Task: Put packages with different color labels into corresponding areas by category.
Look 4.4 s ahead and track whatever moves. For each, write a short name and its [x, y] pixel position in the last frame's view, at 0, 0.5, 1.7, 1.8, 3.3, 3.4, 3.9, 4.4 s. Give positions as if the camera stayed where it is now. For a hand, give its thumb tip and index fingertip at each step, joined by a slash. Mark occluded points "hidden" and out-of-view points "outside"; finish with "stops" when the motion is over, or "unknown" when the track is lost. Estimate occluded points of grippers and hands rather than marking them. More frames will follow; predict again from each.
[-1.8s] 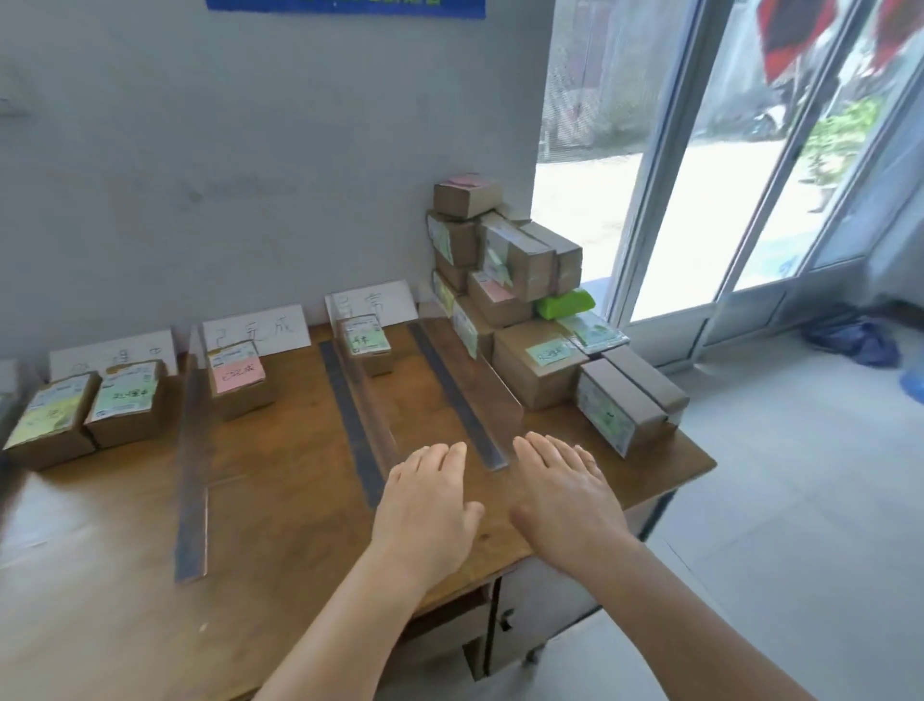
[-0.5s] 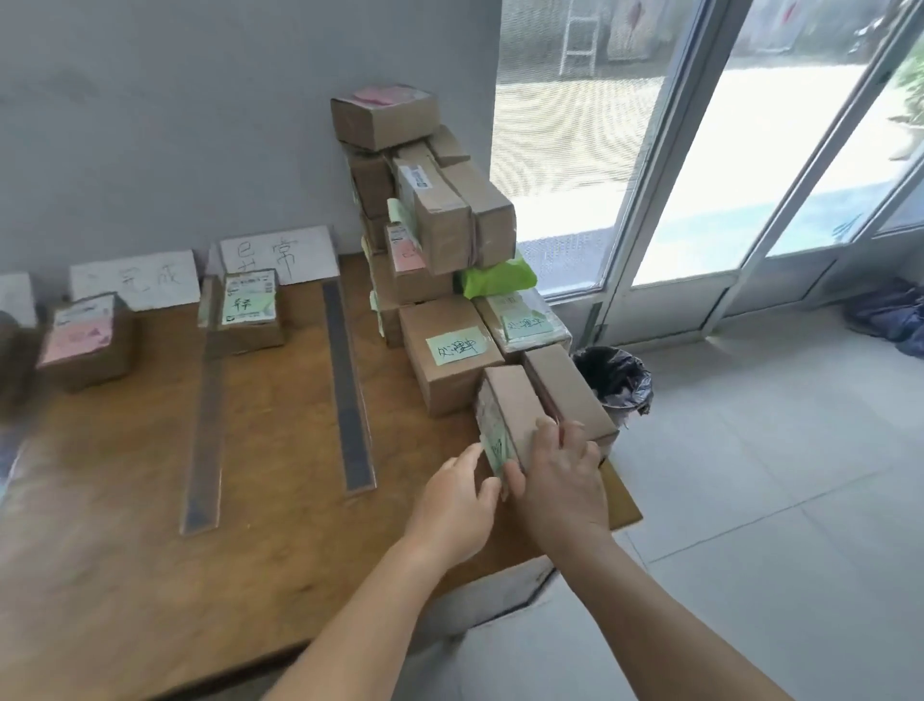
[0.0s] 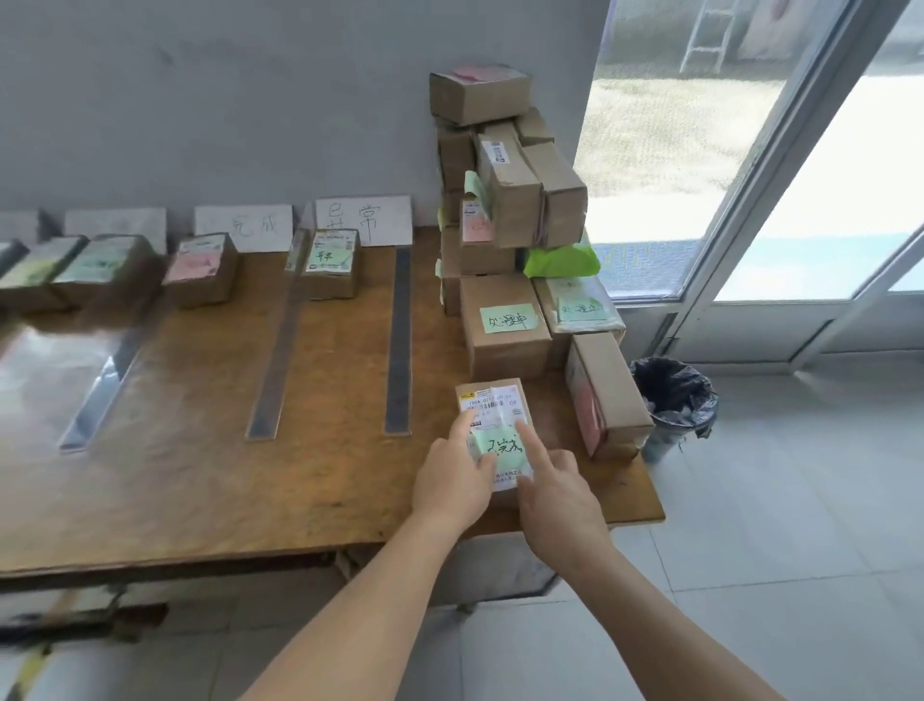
small cardboard box with green 已完成 note: [494, 434] [501, 439] [505, 444] [506, 443] [202, 223] [207, 226] [231, 221] [260, 234]
small cardboard box with pink 异常 note: [606, 393] [602, 385] [576, 440] [577, 441] [299, 221] [300, 226] [358, 243] [377, 259]
left hand: [491, 447]/[469, 400] [477, 444]/[474, 412] [480, 454]/[471, 437] [480, 456]/[469, 435] [165, 244]/[158, 217] [171, 246]/[165, 224] [204, 235]/[190, 214] [234, 245]/[221, 227]
right hand: [519, 479]/[523, 416] [576, 419]/[612, 369] [607, 456]/[611, 450] [608, 459]/[609, 450] [303, 244]/[303, 228] [301, 243]/[312, 227] [361, 246]/[386, 240] [380, 264]/[393, 258]

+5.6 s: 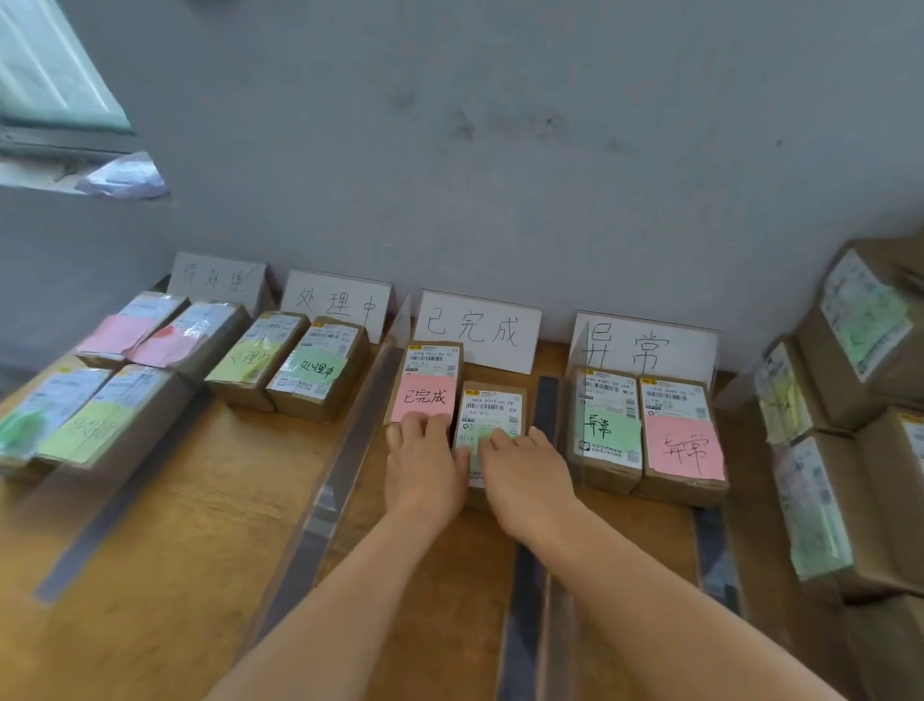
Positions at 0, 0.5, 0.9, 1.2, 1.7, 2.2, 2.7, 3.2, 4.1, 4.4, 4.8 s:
small cardboard box with green 已完成 note: [488, 429] [489, 395] stops
left hand: [462, 437]/[443, 408] [439, 436]/[436, 396] [446, 452]/[441, 395] [476, 479]/[461, 403] outside/[529, 574] outside outside outside outside outside unknown
right hand: [489, 473]/[482, 443] [495, 433]/[486, 400] [494, 452]/[491, 384] [499, 492]/[513, 406] outside/[642, 580] outside outside outside outside outside unknown

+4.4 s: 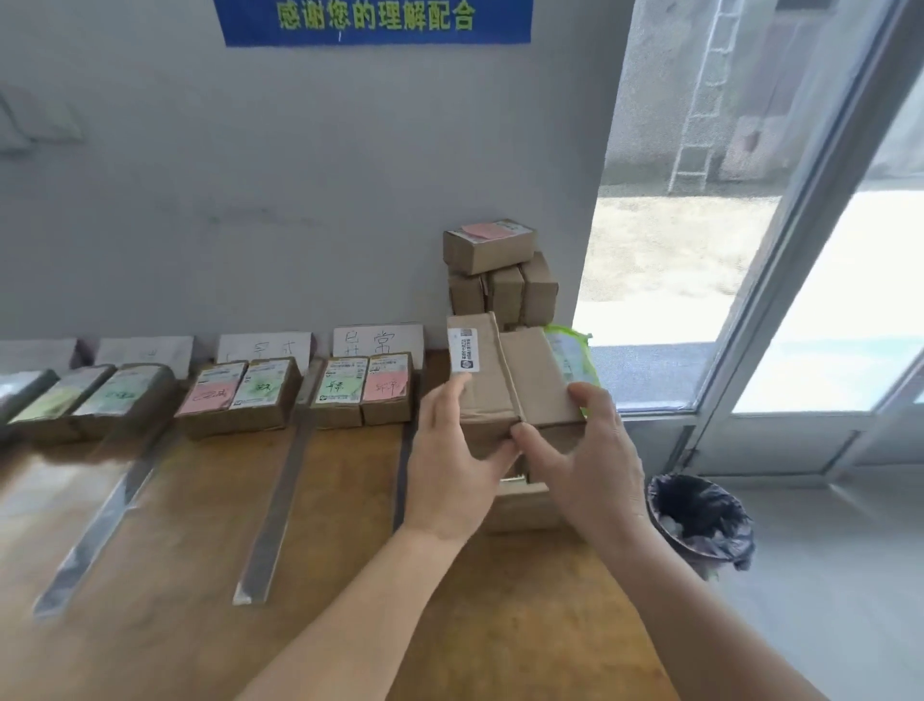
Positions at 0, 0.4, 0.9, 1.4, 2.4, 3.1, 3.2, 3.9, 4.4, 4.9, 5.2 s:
taped cardboard box with green 待处理 note: [481, 376] [482, 507] [497, 599] [487, 593] [500, 604] [506, 597] [497, 581] [20, 636] outside outside outside
cardboard box with pink 待处理 note: [540, 384] [550, 550] [560, 642] [583, 625] [608, 618] [610, 596] [608, 585] [216, 576] outside outside outside
left hand: [521, 437]/[472, 372] [515, 614]/[473, 539] outside/[501, 644] [536, 691]/[491, 633] [515, 658]/[471, 595] [520, 690]/[462, 629] [511, 692]/[445, 626] outside outside outside outside
right hand: [518, 426]/[567, 384] [521, 601]/[584, 547] outside/[578, 653] [606, 671]/[623, 632] [626, 666]/[646, 628] [629, 665]/[635, 625] [627, 662]/[636, 612] outside/[251, 586] outside outside outside

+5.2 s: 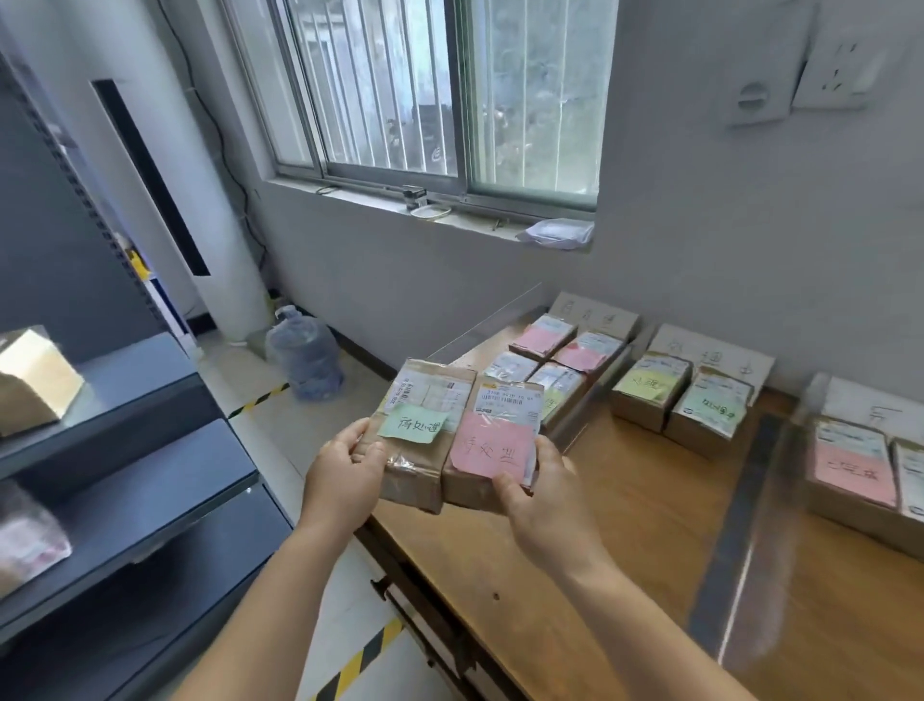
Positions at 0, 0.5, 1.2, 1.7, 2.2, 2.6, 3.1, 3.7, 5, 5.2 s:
taped cardboard box with green 待处理 note: [417, 431] [434, 444] [451, 435] [452, 430] stops
cardboard box with pink 待处理 note: [495, 441] [481, 467] [497, 463] [501, 456] stops
left hand: [378, 438]/[369, 412] [393, 431]/[399, 421] [418, 456]/[436, 437] [428, 460]/[442, 427] [472, 484]/[489, 417] [629, 680]/[668, 577] outside unknown
right hand: [498, 466]/[523, 424] [460, 485]/[479, 473] [456, 481]/[466, 447] [464, 474]/[477, 431] [484, 504]/[528, 444] outside/[765, 657] unknown

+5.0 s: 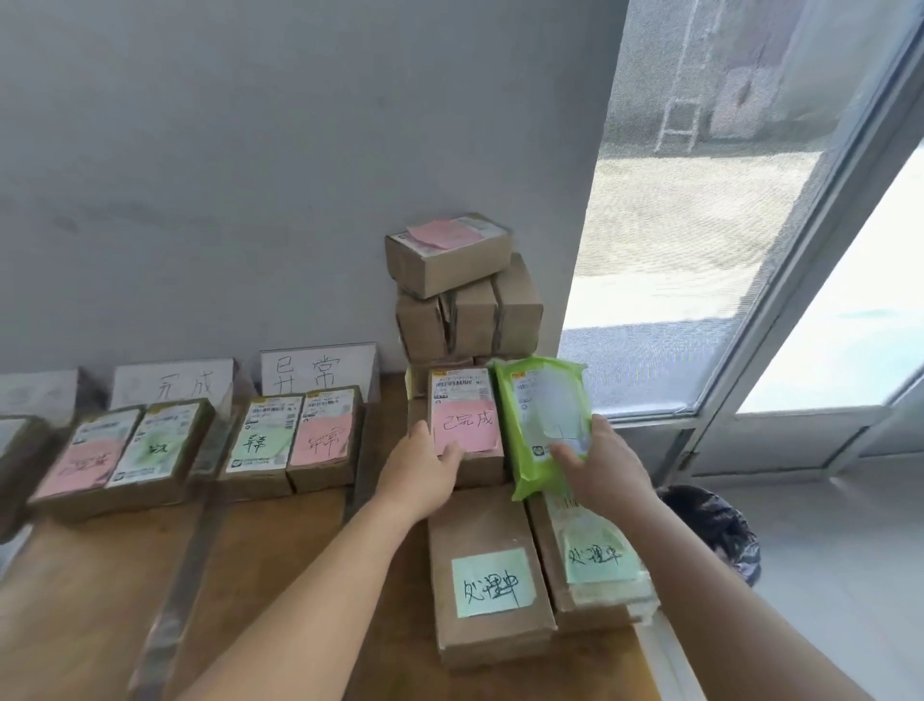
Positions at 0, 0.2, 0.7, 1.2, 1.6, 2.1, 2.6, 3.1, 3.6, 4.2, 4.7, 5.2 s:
small cardboard box with pink 已完成 note: [465, 421] [470, 421] [454, 413] [228, 444] [41, 509] [7, 533] [27, 567] [20, 597] [19, 561] stops
bright green plastic mailer: [546, 421] [543, 421] [539, 412] [363, 430] [210, 497] [246, 567] stops
left hand: [455, 437]/[430, 424] [460, 439]/[441, 427] [439, 450]/[404, 412] [195, 510]/[161, 459] outside outside outside outside outside/[10, 567] [1, 610]/[9, 523] [94, 594]/[95, 491] [378, 587]/[352, 486]
right hand: [550, 440]/[582, 431] [545, 442]/[575, 428] [536, 460]/[578, 407] [344, 496]/[406, 412] [174, 561]/[242, 476] [225, 595]/[276, 537] [206, 554]/[257, 506] outside/[36, 603] [4, 626]/[30, 563] [7, 619]/[48, 512] [107, 618]/[169, 498] [382, 596]/[428, 495]

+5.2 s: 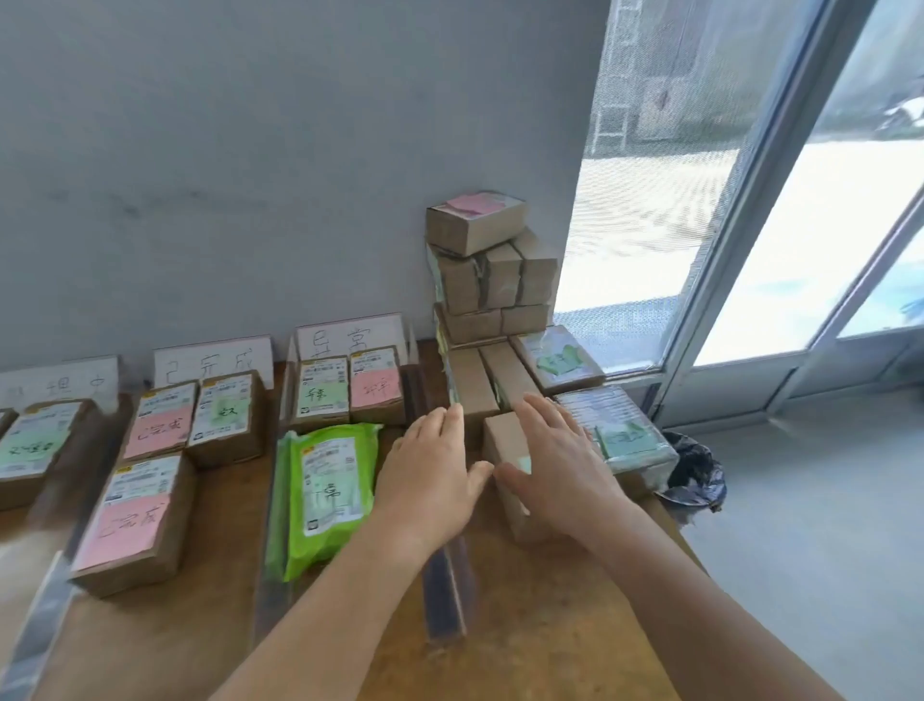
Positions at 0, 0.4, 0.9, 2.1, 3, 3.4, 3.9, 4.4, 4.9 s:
plain cardboard box with green 处理中 note: [517, 470] [517, 470] [546, 466] [345, 523] outside outside outside outside outside
taped box with shipping label and green 处理中 note: [618, 437] [618, 437] [610, 435] [519, 440] outside outside outside outside outside
left hand: [492, 448]/[455, 384] [556, 491]/[516, 437] [551, 494]/[499, 456] [341, 645]/[219, 514] outside outside outside outside outside
right hand: [493, 457]/[513, 385] [589, 472]/[612, 417] [624, 457]/[668, 423] [527, 539]/[573, 431] outside outside outside outside outside

